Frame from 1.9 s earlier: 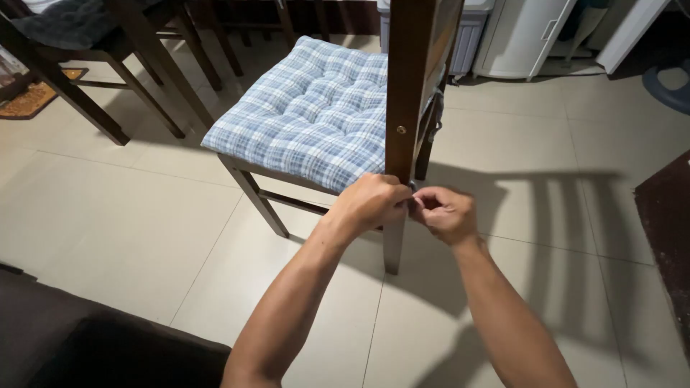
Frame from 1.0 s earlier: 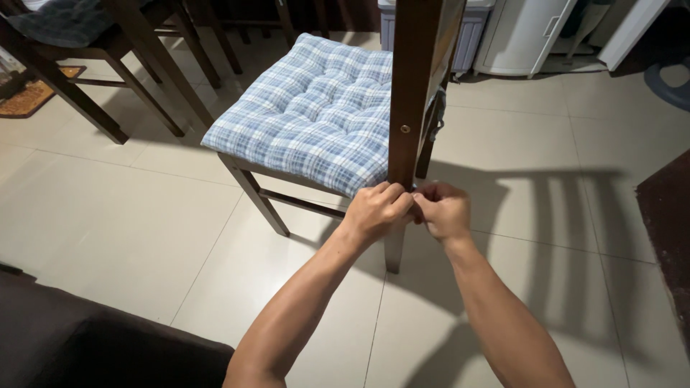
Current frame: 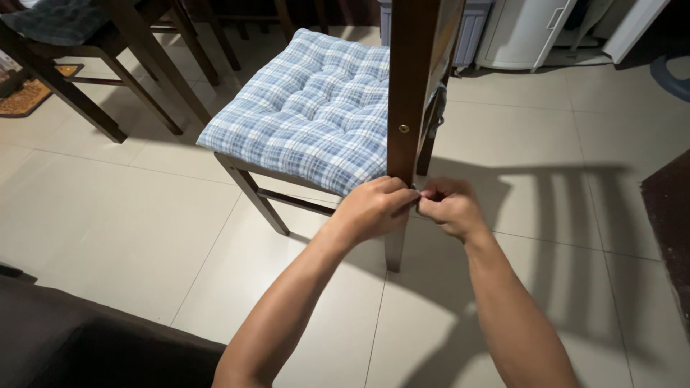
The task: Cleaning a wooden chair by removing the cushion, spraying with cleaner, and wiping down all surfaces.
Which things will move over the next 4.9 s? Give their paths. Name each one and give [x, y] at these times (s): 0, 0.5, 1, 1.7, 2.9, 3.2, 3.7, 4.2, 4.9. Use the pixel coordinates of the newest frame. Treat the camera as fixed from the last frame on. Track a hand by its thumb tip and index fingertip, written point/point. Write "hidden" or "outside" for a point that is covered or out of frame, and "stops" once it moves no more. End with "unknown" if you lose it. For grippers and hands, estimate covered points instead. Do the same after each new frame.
left hand: [407, 209]/[415, 196] [405, 216]/[404, 203] [415, 215]/[406, 204] [405, 219]/[402, 206] [402, 204]/[396, 207] stops
right hand: [420, 202]/[426, 201] [412, 203]/[419, 205] [416, 196]/[423, 204] [412, 208]/[411, 204] [409, 203]/[408, 199] [410, 202]/[409, 198] [403, 206]/[414, 197] [412, 202]/[412, 195] [403, 206]/[419, 209]

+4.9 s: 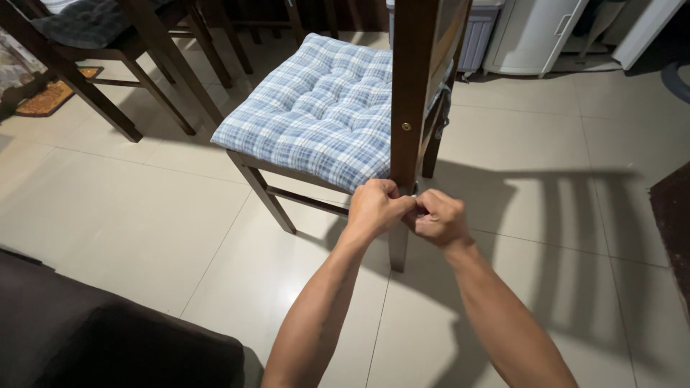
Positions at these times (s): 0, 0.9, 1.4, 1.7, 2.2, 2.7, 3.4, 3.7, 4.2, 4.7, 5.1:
left hand: [411, 199]/[394, 207] [405, 194]/[393, 207] [411, 202]/[394, 205] [412, 198]/[395, 206] [407, 192]/[390, 196] [411, 196]/[396, 204] [405, 192]/[390, 204] [409, 199]/[391, 204] [406, 192]/[394, 200] [399, 191]/[395, 193] [399, 184]/[393, 190]
right hand: [404, 207]/[420, 211] [409, 199]/[410, 194] [405, 216]/[412, 209] [413, 203]/[417, 202] [408, 202]/[415, 196] [417, 199]/[416, 196] [420, 196]/[420, 191] [420, 208]/[417, 196] [419, 208]/[414, 195] [413, 197]/[417, 186] [413, 198]/[414, 186]

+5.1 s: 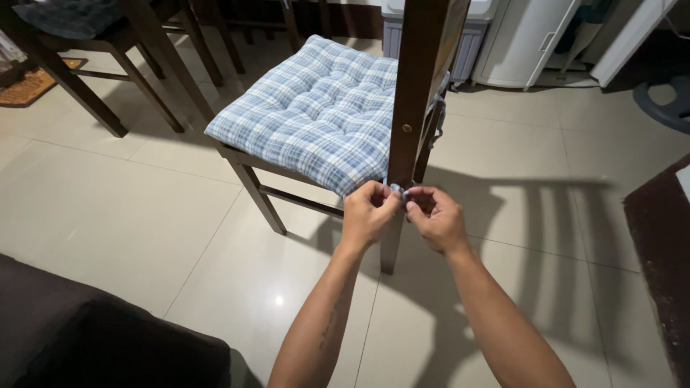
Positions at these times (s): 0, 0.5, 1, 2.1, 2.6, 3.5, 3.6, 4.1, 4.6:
blue plaid seat cushion: [325, 107] [325, 107] [325, 107] [325, 107] [325, 107] [324, 116] [322, 114] [327, 89] outside
left hand: [397, 191]/[390, 197] [399, 201]/[394, 195] [405, 204]/[401, 198] [411, 207]/[409, 200] [403, 201]/[405, 219] [372, 205]/[375, 214] [365, 202]/[367, 211] [325, 180]/[343, 171] [221, 32]/[227, 28]
right hand: [410, 205]/[411, 193] [413, 201]/[411, 191] [413, 205]/[413, 194] [436, 200]/[441, 195] [424, 197]/[421, 191] [448, 164]/[444, 163] [437, 165]/[429, 171] [482, 144]/[472, 135] [392, 172]/[398, 170]

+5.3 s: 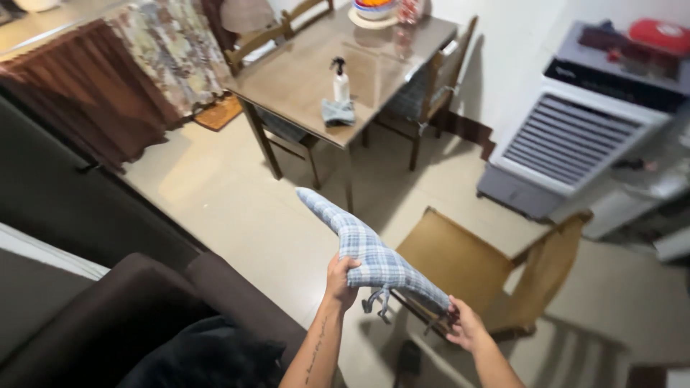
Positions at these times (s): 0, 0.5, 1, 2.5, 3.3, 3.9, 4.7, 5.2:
blue plaid seat cushion: [372, 255] [346, 210] [286, 148] [274, 59] [297, 57] hidden hidden hidden
white spray bottle with black trigger: [341, 84] [341, 84] [341, 84] [341, 84] [373, 111] [381, 208] [393, 277] [409, 305]
left hand: [355, 263]/[362, 245] [290, 219]/[297, 191] [220, 179]/[225, 165] [288, 79]/[288, 71] [375, 100]/[381, 96] [371, 199]/[378, 201] [390, 227]/[394, 231] [398, 261]/[400, 264]
right hand: [452, 297]/[450, 310] [413, 225]/[393, 245] [333, 143]/[333, 139] [321, 95]/[330, 96] [363, 166]/[358, 175] [369, 197]/[396, 195] [414, 269]/[421, 278] [432, 296]/[434, 304]

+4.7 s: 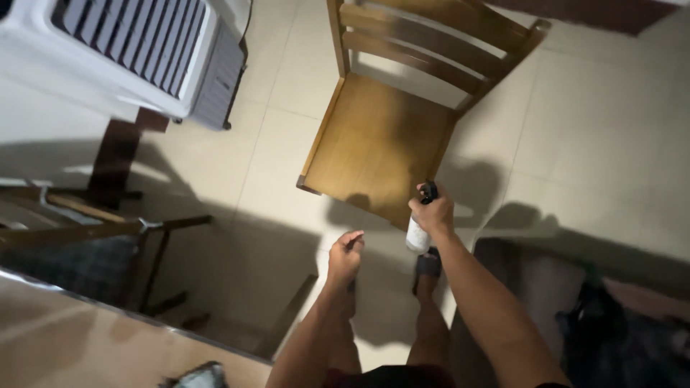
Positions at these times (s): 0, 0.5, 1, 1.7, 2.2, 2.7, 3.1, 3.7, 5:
white spray bottle with black trigger: [422, 221] [430, 192] [416, 189] [420, 126] [428, 101] [448, 118] [460, 134] [436, 198] outside
left hand: [361, 240]/[362, 233] [392, 218]/[391, 214] [392, 211]/[390, 208] [396, 205]/[394, 202] [400, 195]/[399, 192] [408, 192]/[407, 189] [410, 192]/[409, 190] [407, 206]/[406, 203] [147, 380]/outside
right hand: [414, 198]/[422, 187] [419, 169]/[425, 165] [399, 174]/[399, 162] [409, 107]/[418, 98] [417, 78]/[427, 67] [442, 94]/[453, 84] [459, 110]/[467, 111] [422, 174]/[434, 177] [217, 361]/[208, 337]

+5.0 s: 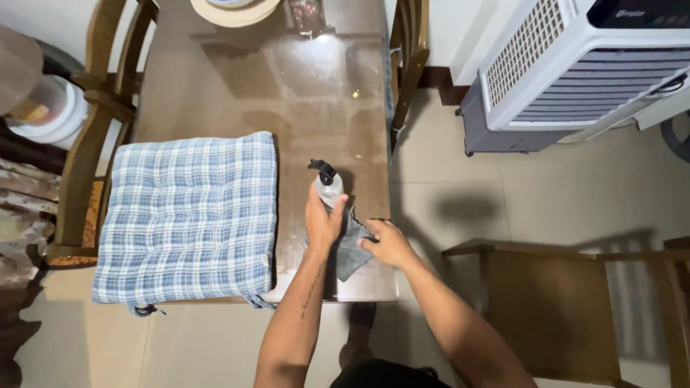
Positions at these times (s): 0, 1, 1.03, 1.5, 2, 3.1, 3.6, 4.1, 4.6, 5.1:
white spray bottle with black trigger: [329, 189] [308, 192] [308, 192] hidden hidden hidden hidden hidden hidden hidden
grey cleaning cloth: [354, 246] [497, 220] [513, 220] outside outside [602, 385] [537, 359] outside outside outside
left hand: [345, 197]/[325, 177] [445, 216]/[447, 230] [459, 214]/[463, 230] outside outside outside outside outside outside outside
right hand: [359, 243]/[368, 220] [510, 227]/[505, 201] [525, 233]/[520, 204] outside outside [561, 343]/[549, 348] [524, 329]/[500, 339] [507, 367]/[482, 377] outside outside

